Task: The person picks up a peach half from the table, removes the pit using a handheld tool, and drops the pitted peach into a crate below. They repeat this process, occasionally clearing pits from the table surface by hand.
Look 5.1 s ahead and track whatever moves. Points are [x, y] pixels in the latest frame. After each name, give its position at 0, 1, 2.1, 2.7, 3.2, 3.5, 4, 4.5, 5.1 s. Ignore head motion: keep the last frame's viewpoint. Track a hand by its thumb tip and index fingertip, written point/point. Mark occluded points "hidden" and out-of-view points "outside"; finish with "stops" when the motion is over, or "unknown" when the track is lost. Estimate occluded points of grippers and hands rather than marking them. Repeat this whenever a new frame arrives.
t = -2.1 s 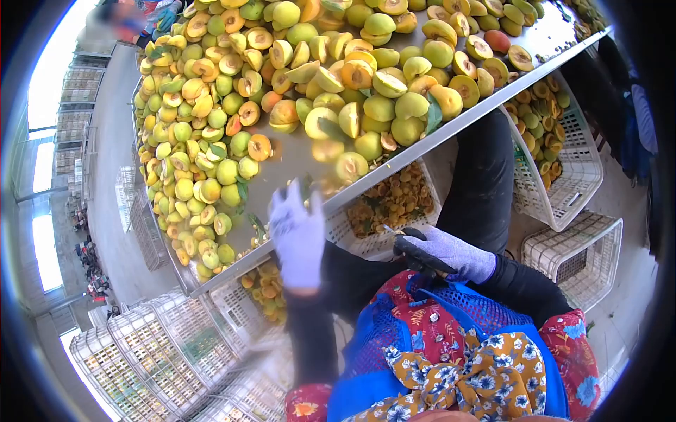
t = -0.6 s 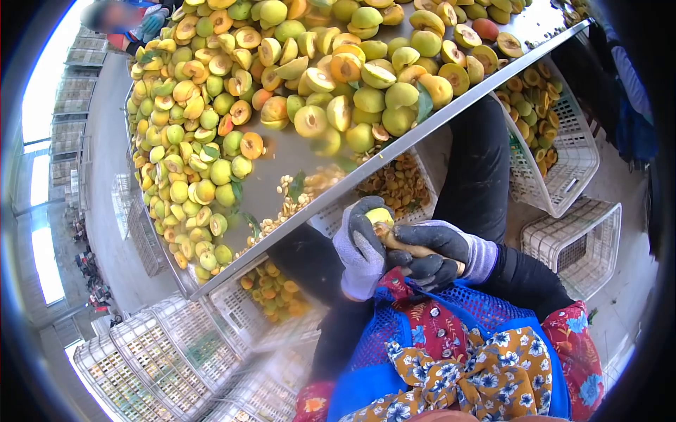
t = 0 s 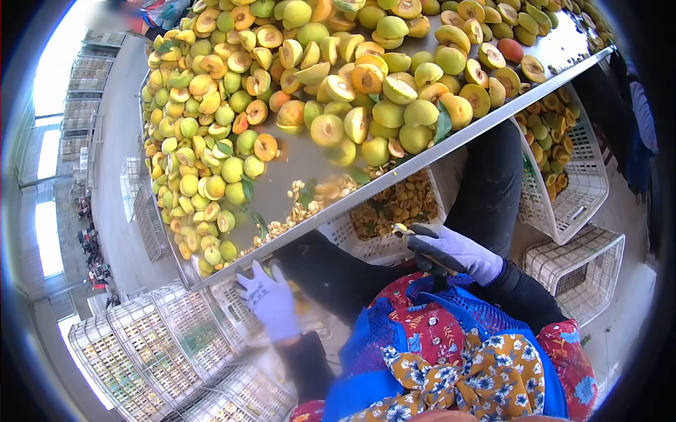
wooden-handled pitting tool: [414, 241] [401, 241] [434, 213] [406, 252] [403, 257] [407, 255] [421, 277] [422, 257] [427, 256]
yellow peach half: [340, 152] [366, 238] [385, 249] [384, 247] [386, 246] [395, 245] [399, 253] [375, 240] hidden
pale yellow-green peach half: [326, 130] [326, 130] [326, 130] [326, 130] [326, 130] [326, 130] [326, 130] [326, 130] [315, 143]
left hand: [268, 261]/[253, 256] [328, 214]/[369, 201] [363, 231]/[387, 221] [377, 238]/[384, 225] [371, 245]/[378, 231] [379, 240]/[387, 229] [374, 248]/[396, 234] [347, 229]/[366, 222] [324, 148]/[298, 133]
right hand: [410, 236]/[406, 250] [393, 260]/[407, 243] [417, 230]/[428, 211] [404, 268]/[418, 255] [400, 275]/[401, 268] [403, 269]/[409, 265] [417, 255]/[419, 284] [423, 239]/[414, 267] [416, 238]/[413, 264]

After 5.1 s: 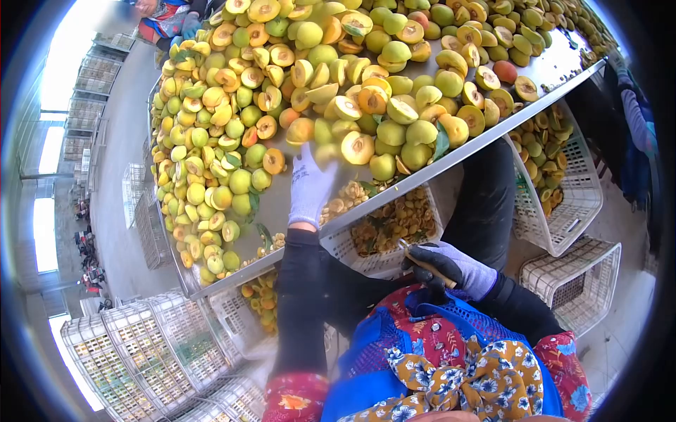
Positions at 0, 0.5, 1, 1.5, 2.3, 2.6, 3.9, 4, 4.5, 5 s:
wooden-handled pitting tool: [426, 265] [397, 244] [399, 249] [393, 257] [402, 261] [419, 281] [432, 294] [425, 280] [424, 274] [414, 264]
pale yellow-green peach half: [326, 156] [363, 223] [381, 244] [379, 247] [391, 254] [395, 254] [409, 264] [411, 267] hidden hidden
left hand: [331, 163]/[307, 149] [333, 208]/[357, 204] [353, 230]/[381, 225] [357, 231]/[373, 229] [381, 242]/[371, 228] [381, 239]/[386, 236] [401, 248]/[413, 251] [397, 247]/[414, 254] [270, 296]/[256, 295] [361, 160]/[339, 138]
right hand: [416, 248]/[412, 273] [397, 258]/[403, 247] [399, 269]/[412, 253] [394, 273]/[405, 259] [402, 277]/[415, 264] [405, 274]/[409, 290] [418, 271]/[414, 297] [414, 277]/[415, 285] [415, 271]/[408, 269] [417, 277]/[418, 274]

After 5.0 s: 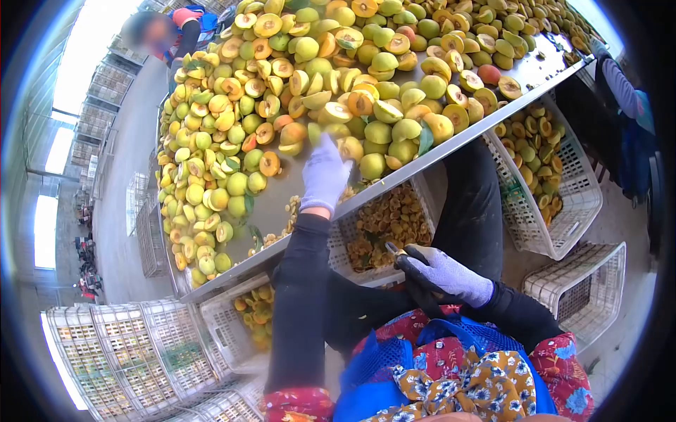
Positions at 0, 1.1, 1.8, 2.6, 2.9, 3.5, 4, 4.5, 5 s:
wooden-handled pitting tool: [401, 255] [391, 272] [414, 286] [407, 270] [403, 271] [376, 259] [380, 276] [389, 283] [407, 280]
large yellow peach half: [350, 149] [380, 258] [395, 258] hidden hidden hidden hidden hidden hidden
orange peach half: [269, 164] [269, 164] [269, 164] [269, 164] [270, 159] [362, 246] [372, 265] [383, 265] [388, 252]
left hand: [350, 159]/[329, 138] [355, 251]/[372, 244] [372, 253]/[391, 245] [251, 278]/[229, 275] [273, 160]/[254, 148] [335, 235]/[355, 222] [355, 254]/[370, 249] [359, 256]/[379, 251] [366, 235]/[388, 240]
right hand: [404, 268]/[406, 268] [389, 287]/[400, 281] [409, 267]/[414, 289] [397, 254]/[388, 270] [394, 255]/[394, 279] [377, 276]/[387, 265] [382, 294]/[393, 279] [390, 302]/[392, 308] [403, 262]/[397, 283]

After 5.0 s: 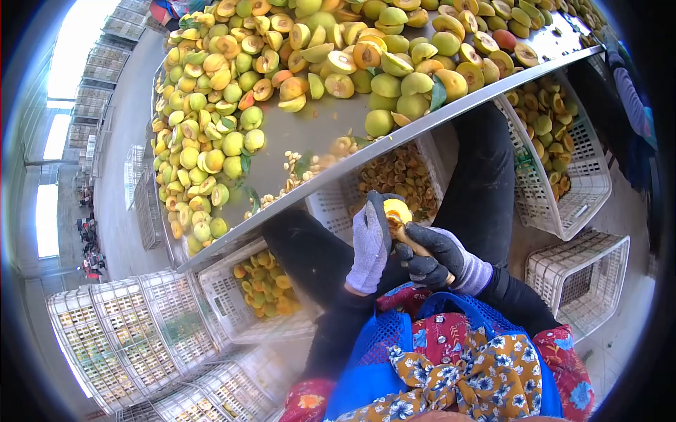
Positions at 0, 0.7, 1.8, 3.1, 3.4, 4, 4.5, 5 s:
wooden-handled pitting tool: [416, 247] [408, 213] [401, 249] [405, 220] [415, 210] [391, 242] [397, 257] [403, 255]
yellow-green peach half: [255, 140] [255, 136] [387, 230] hidden hidden hidden hidden hidden
yellow peach half: [293, 103] [293, 103] [293, 103] [293, 103] [314, 127] [371, 238] [379, 241] [387, 234]
left hand: [371, 194]/[396, 201] [265, 135]/[249, 128] [365, 222]/[383, 216] [274, 114]/[264, 120] [315, 118]/[316, 115] [347, 215]/[379, 217] [350, 223]/[379, 224] [368, 219]/[384, 219]
right hand: [413, 226]/[406, 250] [402, 215]/[403, 226] [399, 274]/[395, 263] [407, 229]/[408, 246] [415, 221]/[419, 228] [393, 261]/[406, 246] [393, 271]/[397, 279] [397, 265]/[397, 276]

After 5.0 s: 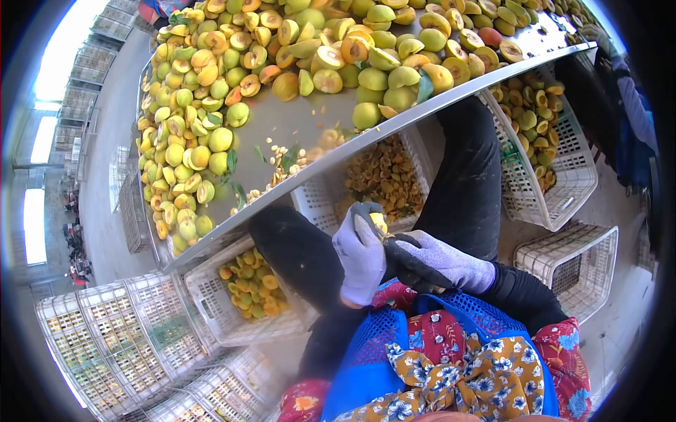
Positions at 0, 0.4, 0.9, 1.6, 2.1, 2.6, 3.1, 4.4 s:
wooden-handled pitting tool: [395, 243] [412, 253] [412, 249] [417, 222] [422, 198] [367, 184] [358, 189] [386, 209]
green peach half: [305, 83] [305, 83] [305, 83] [304, 83] [292, 159] [305, 158] [341, 186] [366, 190]
small heap of pit fragments: [294, 162] [294, 162] [294, 162] [294, 162] [310, 146] [292, 158] stops
left hand: [357, 208]/[373, 209] [366, 203]/[393, 217] [367, 198]/[400, 213] [297, 80]/[285, 61] [288, 134]/[270, 124] [297, 140]/[294, 133] [320, 164]/[323, 153] [338, 167]/[363, 165]
right hand: [390, 253]/[389, 266] [404, 235]/[397, 254] [402, 222]/[397, 246] [402, 200]/[388, 228] [408, 176]/[399, 206] [368, 203]/[377, 195] [362, 208]/[373, 196] [376, 188]/[377, 215]

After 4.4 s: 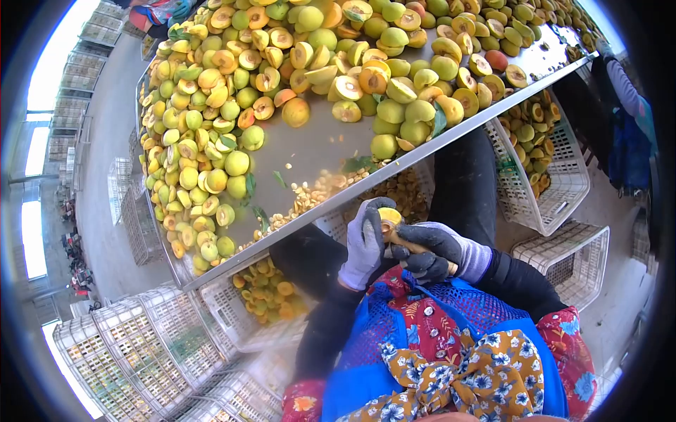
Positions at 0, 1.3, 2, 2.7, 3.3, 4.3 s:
wooden-handled pitting tool: [412, 246] [406, 219] [383, 214] [412, 244] [424, 234] [417, 232]
large orange peach half: [296, 112] [297, 112] [367, 209] [386, 208] [397, 212] hidden
left hand: [372, 212]/[389, 204] [310, 124]/[295, 98] [344, 193]/[360, 187] [377, 205]/[376, 193] [391, 199]/[398, 194] [280, 264]/[261, 254]
right hand: [402, 227]/[406, 252] [406, 220]/[415, 242] [386, 232]/[398, 219] [393, 225]/[399, 246] [411, 215]/[415, 238] [405, 223]/[404, 236]

